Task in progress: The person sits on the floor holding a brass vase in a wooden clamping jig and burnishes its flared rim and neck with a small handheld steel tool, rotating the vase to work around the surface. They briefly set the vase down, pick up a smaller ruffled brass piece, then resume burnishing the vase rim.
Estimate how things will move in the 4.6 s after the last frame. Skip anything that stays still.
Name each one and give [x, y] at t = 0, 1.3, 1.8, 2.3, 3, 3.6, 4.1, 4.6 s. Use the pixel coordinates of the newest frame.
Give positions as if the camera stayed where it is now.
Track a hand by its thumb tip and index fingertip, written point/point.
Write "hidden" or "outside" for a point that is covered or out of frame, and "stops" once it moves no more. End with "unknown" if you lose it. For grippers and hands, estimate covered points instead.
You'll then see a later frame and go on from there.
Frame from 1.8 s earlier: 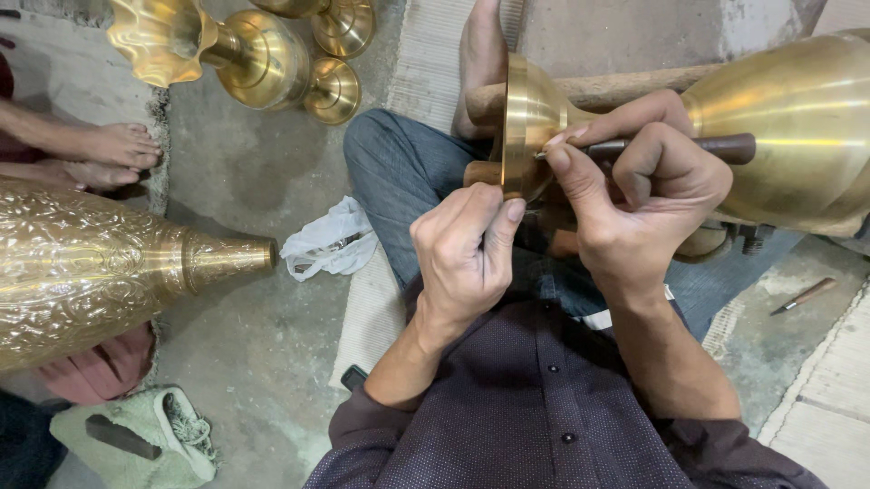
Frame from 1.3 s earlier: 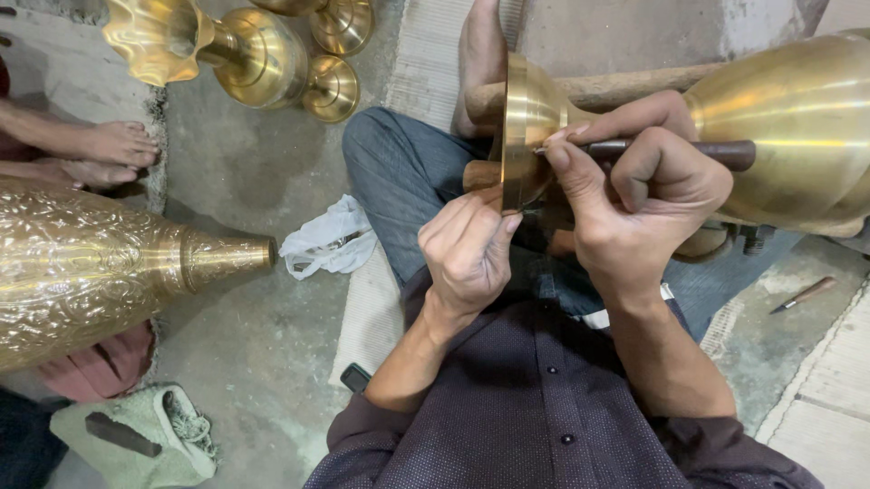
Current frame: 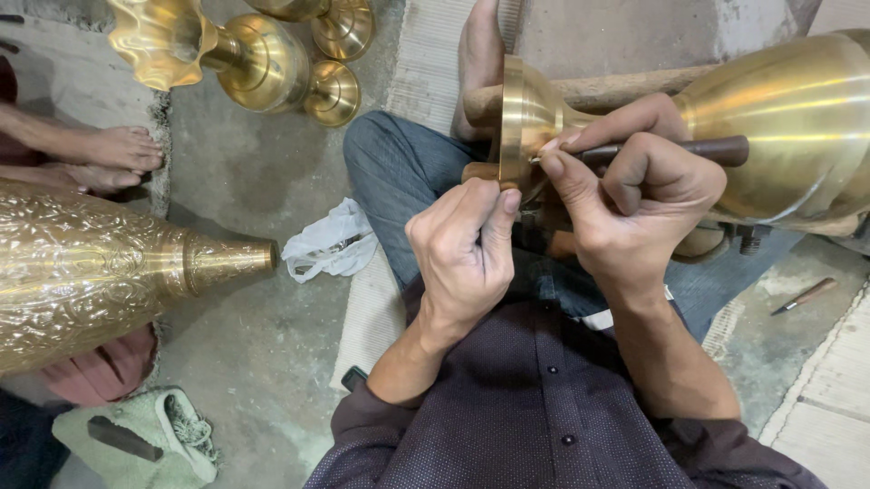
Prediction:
large smooth brass vase: [718, 125] [693, 146] [702, 138] stops
steel tool with dark handle: [636, 153] [665, 229] [648, 170] [647, 167] [649, 166] [647, 165] [645, 172] [641, 173]
left hand: [515, 187]/[497, 210] [524, 230]/[531, 207] [523, 221]/[497, 195] [523, 213]/[508, 203] [518, 215]/[504, 208] [517, 215]/[505, 207] [518, 215]/[506, 206] [511, 215]/[504, 206]
right hand: [549, 148]/[618, 213] [603, 213]/[647, 270] [573, 168]/[614, 195] [569, 149]/[611, 203] [566, 144]/[602, 180] [574, 145]/[618, 156] [565, 155]/[595, 186] [560, 152]/[588, 195]

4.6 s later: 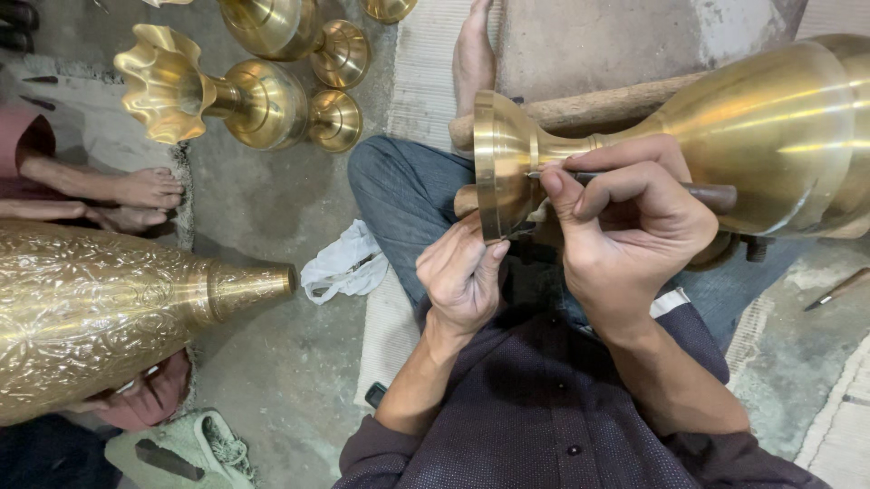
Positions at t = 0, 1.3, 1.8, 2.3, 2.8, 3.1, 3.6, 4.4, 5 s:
left hand: [507, 233]/[500, 224] [506, 233]/[495, 225] [499, 231]/[489, 221] [498, 227]/[489, 234] [502, 230]/[492, 220] [495, 230]/[488, 228] [491, 226]/[484, 232] [496, 232]/[485, 234] [503, 234]/[488, 225]
right hand: [547, 171]/[579, 212] [544, 175]/[577, 227] [541, 168]/[576, 217] [539, 179]/[577, 234] [541, 179]/[579, 230] [540, 182]/[587, 241] stops

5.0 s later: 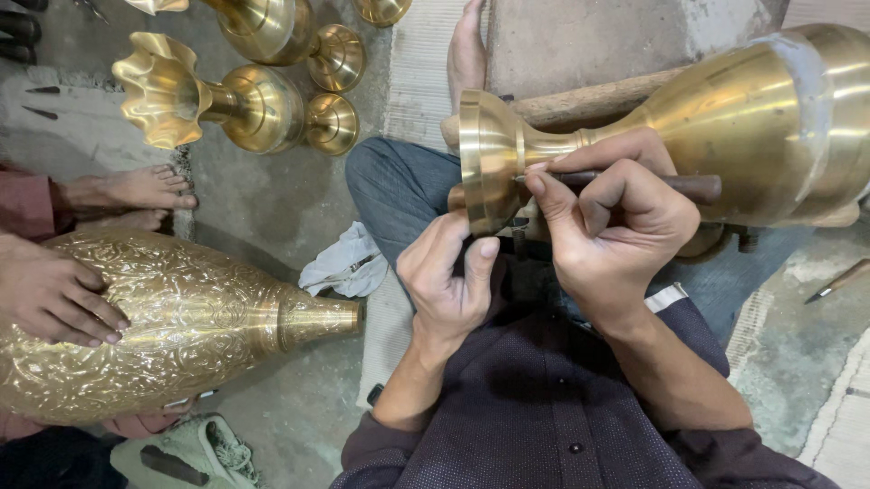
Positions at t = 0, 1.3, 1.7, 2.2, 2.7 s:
left hand: [497, 230]/[483, 222] [500, 229]/[483, 232] [490, 216]/[470, 243] [496, 227]/[480, 233] [487, 208]/[465, 239]

